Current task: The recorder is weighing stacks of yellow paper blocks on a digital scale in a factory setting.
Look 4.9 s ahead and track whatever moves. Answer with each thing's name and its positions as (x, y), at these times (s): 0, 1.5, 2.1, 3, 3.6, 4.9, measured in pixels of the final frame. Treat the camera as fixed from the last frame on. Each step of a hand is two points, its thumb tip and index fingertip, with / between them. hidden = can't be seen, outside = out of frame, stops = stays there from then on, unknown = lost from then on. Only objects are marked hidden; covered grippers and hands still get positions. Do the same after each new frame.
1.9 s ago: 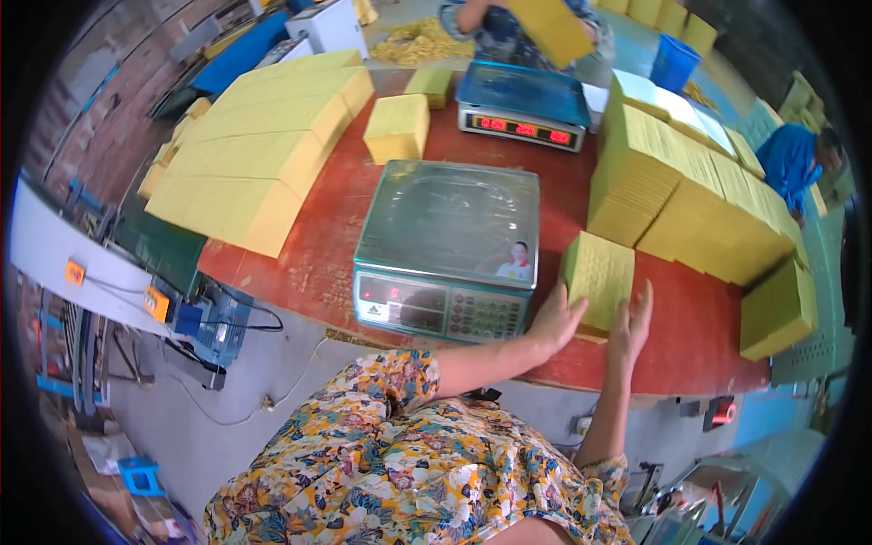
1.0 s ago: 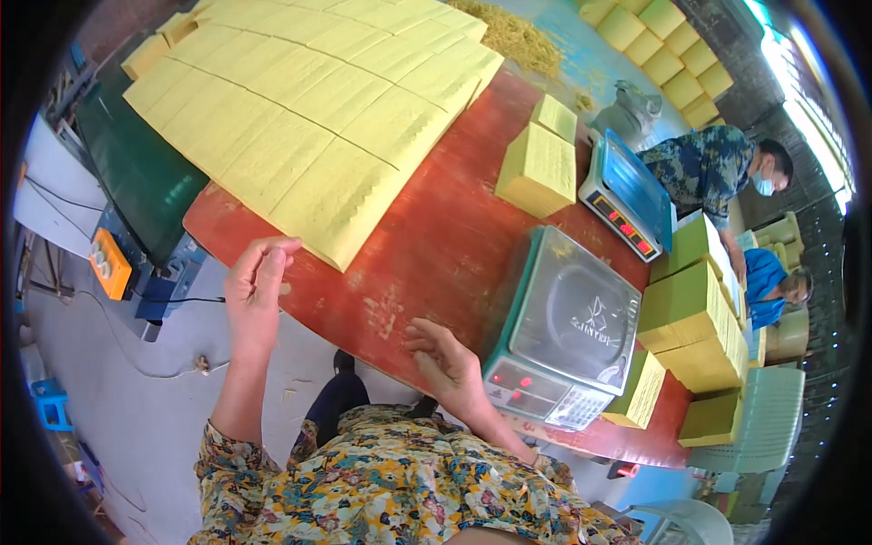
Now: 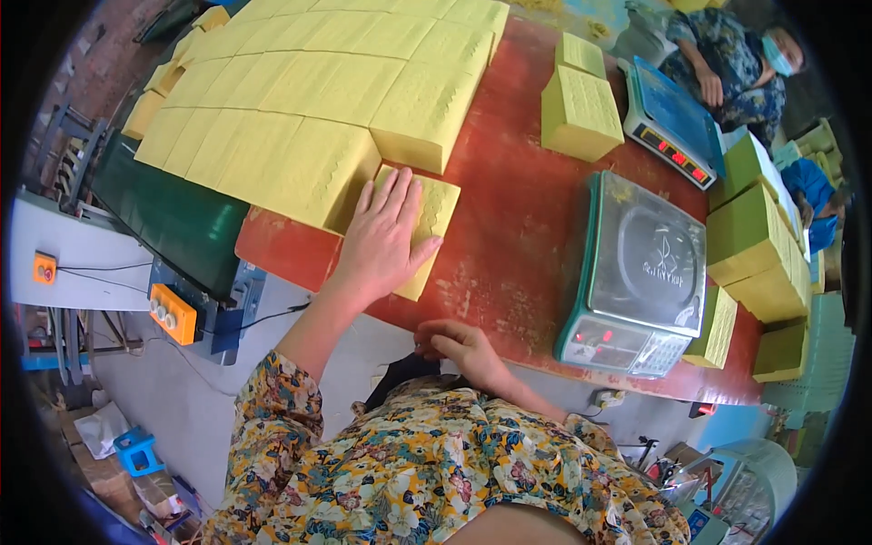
stack of embossed yellow paper: (413, 232) (677, 254) stops
stack of embossed yellow paper: (421, 116) (421, 116) (430, 110) (429, 161) (449, 293) (395, 303)
left hand: (435, 237)/(413, 181) (597, 316)/(626, 329) (449, 110)/(414, 81) (441, 173)/(446, 113) (423, 342)/(455, 288) (348, 313)/(374, 296)
right hand: (436, 337)/(424, 325) (665, 297)/(685, 253) (597, 326)/(622, 289) (490, 330)/(499, 312) (480, 271)/(504, 229) (445, 313)/(454, 286)

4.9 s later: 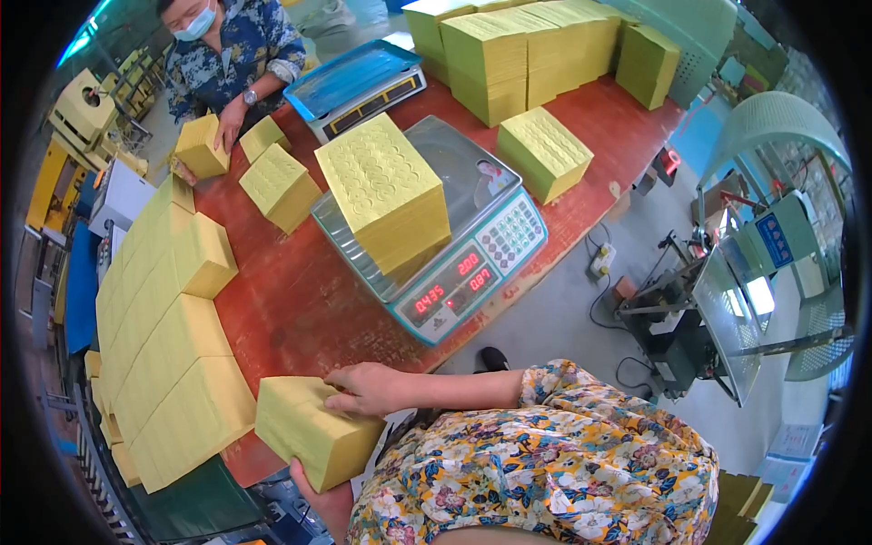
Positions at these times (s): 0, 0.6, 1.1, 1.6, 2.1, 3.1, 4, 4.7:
stack of embossed yellow paper: (386, 195) (386, 195) (386, 195) (386, 195) (403, 233) (402, 206) stops
stack of embossed yellow paper: (317, 428) (318, 144) (361, 130) (357, 133) (360, 138) (373, 138) stops
left hand: (296, 461)/(306, 436) (239, 158)/(270, 143) (305, 117)/(321, 127) (302, 130)/(325, 144) (307, 186)/(334, 163) (318, 365)/(311, 343) (559, 216)/(558, 209) (552, 167)/(549, 171)
right hand: (331, 408)/(330, 382) (390, 114)/(371, 121) (409, 117)/(392, 127) (409, 130)/(398, 137) (409, 109)/(389, 120) (539, 285)/(524, 282) (614, 285)/(601, 285) (635, 282)/(626, 280)

